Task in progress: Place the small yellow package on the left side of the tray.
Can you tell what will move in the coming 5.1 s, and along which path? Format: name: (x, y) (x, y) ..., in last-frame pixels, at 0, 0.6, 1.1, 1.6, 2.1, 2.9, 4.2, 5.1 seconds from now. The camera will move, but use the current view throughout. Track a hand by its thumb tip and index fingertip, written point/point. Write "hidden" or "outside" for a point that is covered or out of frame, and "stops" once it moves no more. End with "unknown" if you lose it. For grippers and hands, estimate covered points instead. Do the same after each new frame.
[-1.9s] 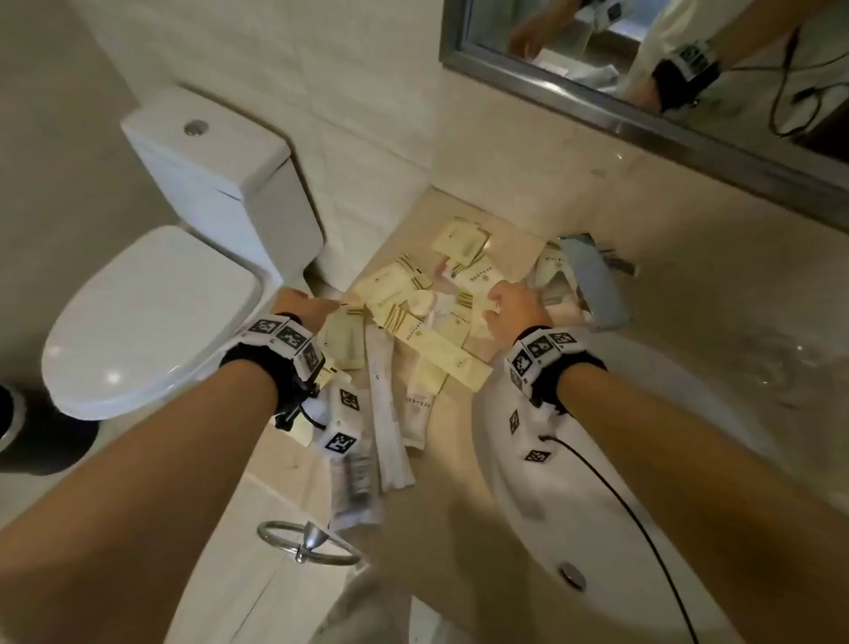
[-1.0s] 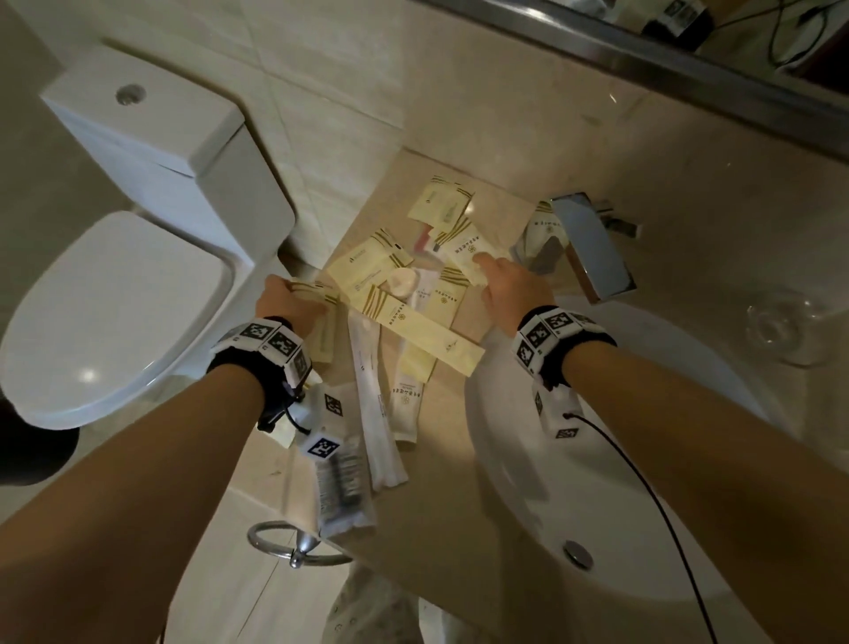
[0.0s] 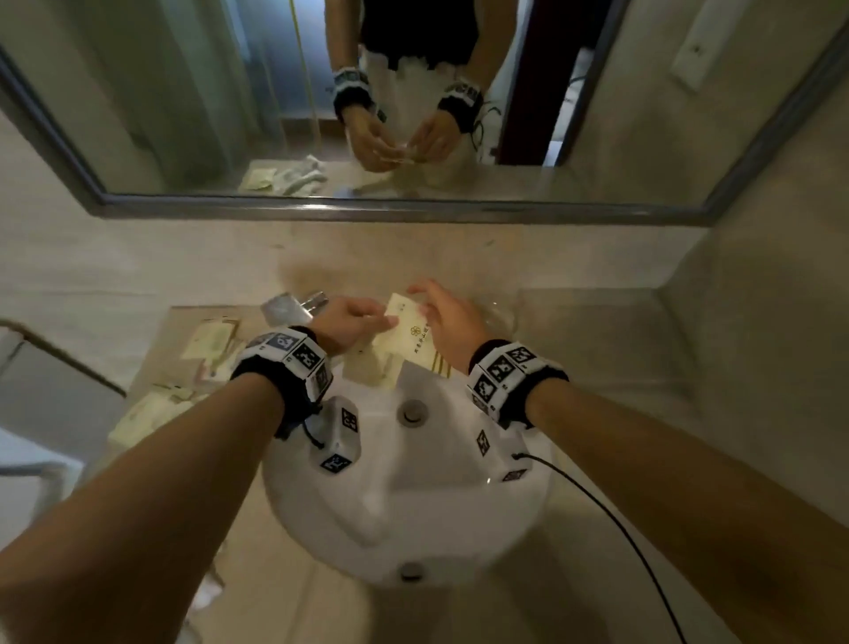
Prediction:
small yellow package: (415, 336) (565, 372) (546, 358) (550, 364) (575, 378) (569, 383) (591, 401) (580, 393)
small yellow package: (367, 364) (519, 395) (506, 385) (507, 390) (522, 402) (517, 407) (509, 385) (591, 365)
clear plastic tray: (604, 339) (604, 339) (591, 343) (603, 393) (628, 437) (619, 412) (610, 402) (610, 402)
left hand: (396, 321)/(395, 329) (538, 355)/(538, 363) (519, 347)/(524, 353) (526, 350)/(527, 358) (546, 360)/(545, 369) (545, 366)/(545, 373) (521, 363)/(522, 347) (578, 373)/(589, 344)
right hand: (422, 304)/(405, 291) (678, 375)/(624, 395) (678, 381)/(609, 367) (622, 424)/(615, 422) (648, 479)/(638, 478) (637, 442)/(631, 468) (605, 419)/(604, 414) (620, 362)/(611, 394)

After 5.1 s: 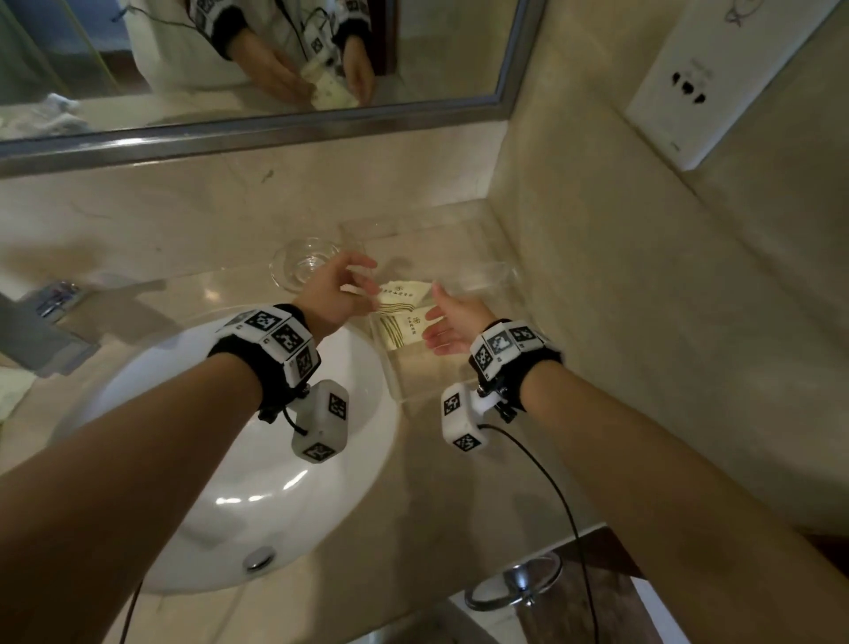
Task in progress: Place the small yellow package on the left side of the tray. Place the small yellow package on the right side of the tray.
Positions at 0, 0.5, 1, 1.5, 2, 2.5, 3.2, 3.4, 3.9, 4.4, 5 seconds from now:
small yellow package: (402, 295) (452, 301) (493, 317) (497, 306) stops
small yellow package: hidden hidden hidden hidden outside outside outside outside outside outside (11, 344)
left hand: (378, 307)/(380, 273) (412, 299)/(403, 276) (378, 298)/(383, 299) (345, 287)/(349, 291) (52, 337)/(56, 342) outside outside outside outside outside outside
right hand: (426, 284)/(425, 321) (463, 318)/(463, 314) (503, 320)/(502, 325) (490, 312)/(496, 314) (141, 282)/(144, 306) outside outside outside outside outside (15, 217)/(31, 257)

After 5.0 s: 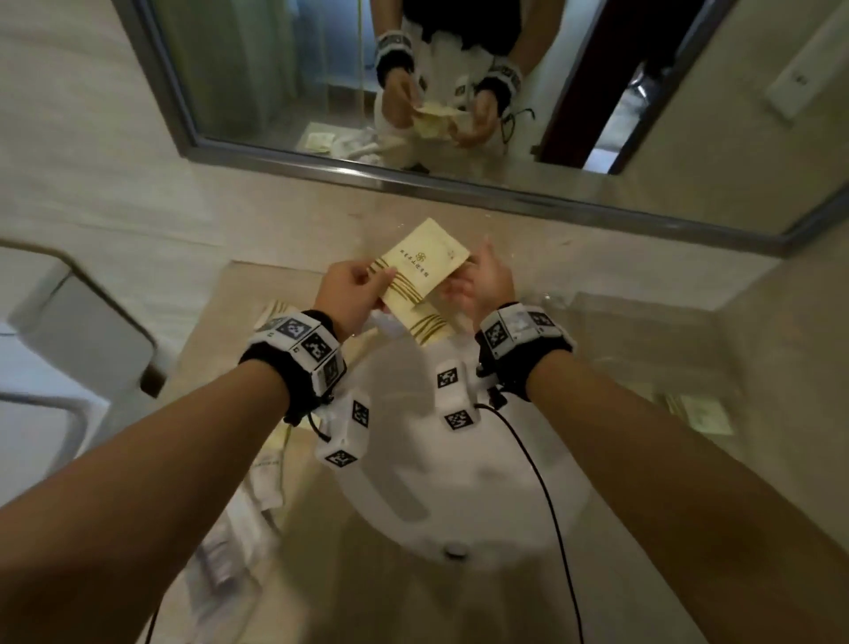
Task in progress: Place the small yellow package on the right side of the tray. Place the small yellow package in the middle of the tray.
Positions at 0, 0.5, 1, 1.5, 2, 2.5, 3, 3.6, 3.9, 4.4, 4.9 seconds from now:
small yellow package: (421, 260) (664, 368) (636, 405) (639, 397) stops
small yellow package: (419, 316) (576, 372) (588, 383) (611, 383) (704, 404) (703, 418) (706, 406) stops
left hand: (391, 267)/(397, 284) (569, 331)/(565, 349) (569, 363)/(578, 367) (596, 370)/(608, 354) (645, 369)/(651, 356) (641, 381)/(646, 373) (614, 376)/(628, 374) (434, 323)/(445, 318) (263, 351)/(272, 347) (171, 468)/(140, 451) (159, 470)/(157, 472)
right hand: (462, 236)/(444, 261) (668, 382)/(675, 391) (652, 421)/(642, 420) (662, 387)/(659, 412) (697, 419)/(704, 418) (720, 440)/(713, 436) (714, 403)/(700, 436) (489, 285)/(508, 315) (314, 317)/(340, 337) (286, 350)/(310, 341) (290, 345)/(316, 320)

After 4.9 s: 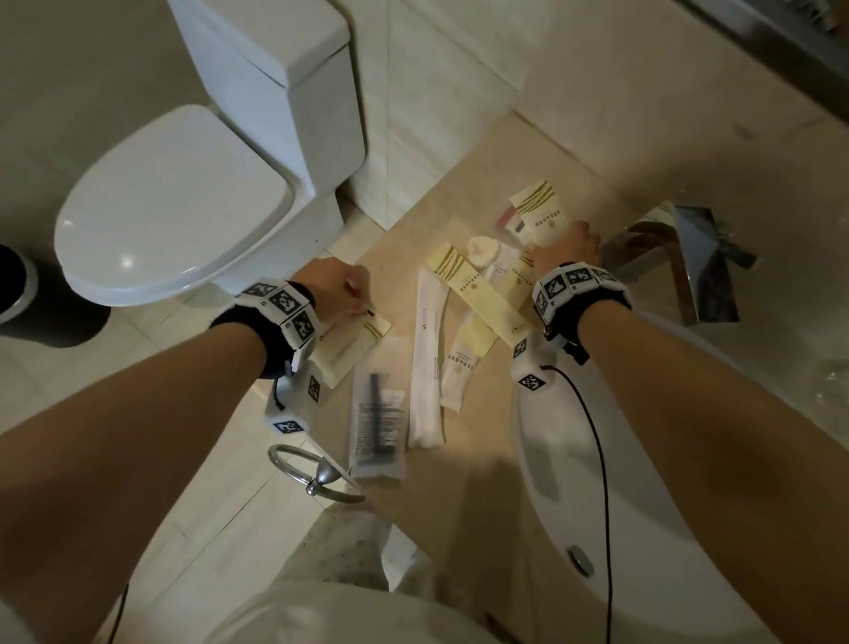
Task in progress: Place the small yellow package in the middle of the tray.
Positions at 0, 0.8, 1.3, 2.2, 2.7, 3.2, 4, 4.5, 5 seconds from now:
small yellow package: (541, 215) (551, 182) (795, 324) outside outside outside stops
small yellow package: (348, 345) (452, 271) (709, 331) outside outside outside outside outside outside
left hand: (367, 305)/(362, 304) (460, 218)/(461, 216) (775, 267)/(763, 220) outside outside outside outside outside outside
right hand: (530, 248)/(568, 235) (540, 219)/(556, 201) (798, 334)/(816, 315) outside outside outside outside unknown

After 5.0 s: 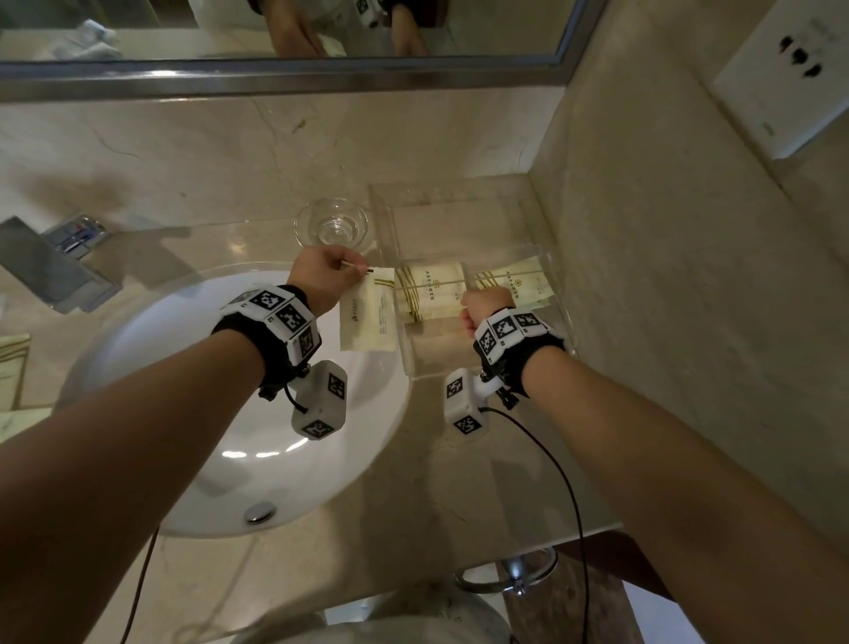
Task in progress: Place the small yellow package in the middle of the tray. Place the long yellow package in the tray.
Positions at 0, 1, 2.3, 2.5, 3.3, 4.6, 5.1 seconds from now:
small yellow package: (369, 309) (443, 282) (517, 289) stops
long yellow package: (20, 424) (20, 424) (20, 424) (20, 424) (20, 424) (67, 389) (143, 376)
left hand: (362, 264)/(365, 264) (403, 275)/(410, 265) (400, 278)/(398, 257) (386, 277)/(386, 259) (218, 260)/(230, 250) outside outside
right hand: (462, 298)/(459, 302) (449, 295)/(449, 286) (525, 303)/(524, 305) (528, 295)/(524, 295) (339, 234)/(334, 268) outside/(12, 400) (8, 356)/(35, 352)

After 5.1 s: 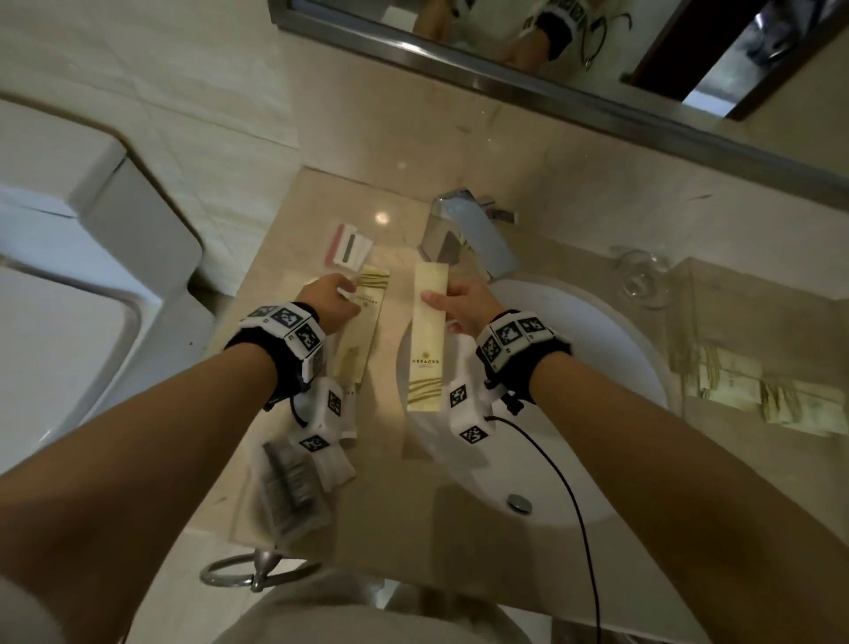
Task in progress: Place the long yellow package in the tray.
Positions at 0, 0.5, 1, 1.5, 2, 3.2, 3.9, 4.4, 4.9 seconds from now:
long yellow package: (427, 336) (460, 355) (504, 357) (636, 348) outside outside outside stops
long yellow package: (359, 329) (381, 308) (375, 279) (471, 239) (658, 311) (712, 341) (780, 402) (793, 391) (800, 409)
left hand: (359, 307)/(355, 293) (385, 350)/(373, 286) (375, 285)/(358, 229) (470, 243)/(482, 236) (666, 305)/(662, 317) (702, 358)/(704, 348) (771, 405)/(772, 370) (793, 398)/(786, 369) (760, 371)/(769, 369)
right hand: (421, 296)/(419, 296) (454, 324)/(452, 323) (466, 310)/(462, 312) (566, 276)/(564, 267) (769, 340)/(753, 329) (794, 441)/(792, 438) (806, 395)/(813, 405) (816, 396)/(774, 406) (811, 440)/(798, 430)

